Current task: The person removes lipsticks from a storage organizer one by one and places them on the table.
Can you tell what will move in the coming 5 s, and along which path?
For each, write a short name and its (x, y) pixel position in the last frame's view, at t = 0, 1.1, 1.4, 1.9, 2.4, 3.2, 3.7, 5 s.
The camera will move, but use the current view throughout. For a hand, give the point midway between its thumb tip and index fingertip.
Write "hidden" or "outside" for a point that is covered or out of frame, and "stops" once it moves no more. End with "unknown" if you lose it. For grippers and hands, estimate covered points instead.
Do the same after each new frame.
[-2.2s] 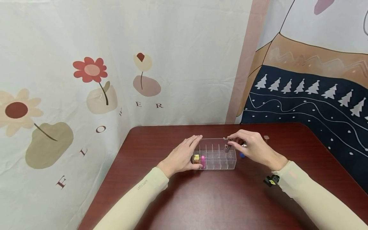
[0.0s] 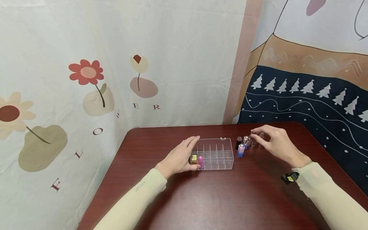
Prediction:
brown translucent lipstick: (250, 142) (249, 147) (248, 149) (248, 151) (248, 151) (248, 151) (248, 152) hidden
right hand: (248, 136) (246, 143) (245, 145) (244, 146) (244, 146) (244, 147) (244, 145) (216, 150)

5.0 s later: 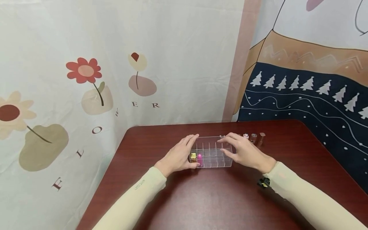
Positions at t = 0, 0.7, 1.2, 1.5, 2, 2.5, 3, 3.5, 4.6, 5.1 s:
bright pink lipstick: (200, 160) (200, 160) (199, 159) (199, 159) (199, 160) (200, 158) (202, 154) (205, 151) (221, 142) (229, 139)
right hand: (215, 148) (199, 156) (193, 160) (193, 160) (192, 160) (193, 157) (196, 151) (200, 148) (217, 140) (226, 135)

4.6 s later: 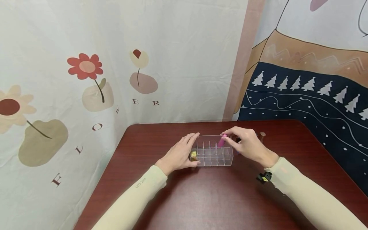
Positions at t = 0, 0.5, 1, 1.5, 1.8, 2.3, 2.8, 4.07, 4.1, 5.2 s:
bright pink lipstick: (222, 141) (230, 138) (239, 135) (247, 134) (252, 133) (256, 134) (256, 137) (255, 145) stops
right hand: (218, 139) (227, 134) (237, 132) (245, 130) (250, 129) (254, 130) (254, 134) (250, 142) (250, 142) (253, 139)

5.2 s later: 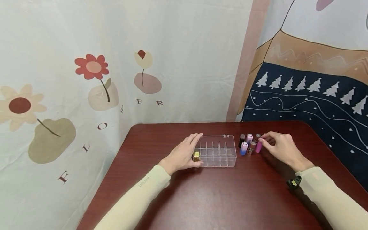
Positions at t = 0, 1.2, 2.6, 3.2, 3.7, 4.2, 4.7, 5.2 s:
gold and black square lipstick: (197, 157) (197, 157) (197, 157) (196, 156) (196, 156) (198, 155) (199, 151) (203, 148)
right hand: (257, 140) (230, 142) (194, 154) (192, 156) (192, 156) (192, 154) (194, 149) (198, 145)

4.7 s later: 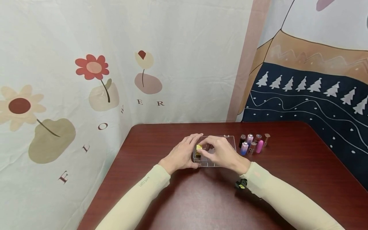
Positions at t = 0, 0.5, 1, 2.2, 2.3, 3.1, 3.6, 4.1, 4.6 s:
gold and black square lipstick: (199, 151) (203, 148) (212, 146) (240, 138) (242, 137) (257, 132) (265, 132) (269, 134) (270, 137)
right hand: (194, 149) (198, 145) (208, 144) (237, 135) (239, 134) (254, 129) (263, 129) (267, 131) (268, 134)

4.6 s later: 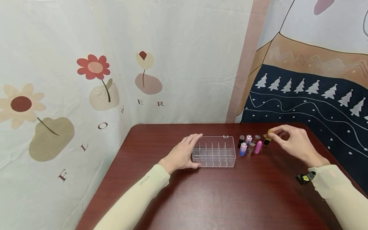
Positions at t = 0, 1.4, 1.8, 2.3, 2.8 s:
gold and black square lipstick: (269, 137) (267, 147) (266, 147) (266, 147) hidden
right hand: (266, 135) (263, 144) stops

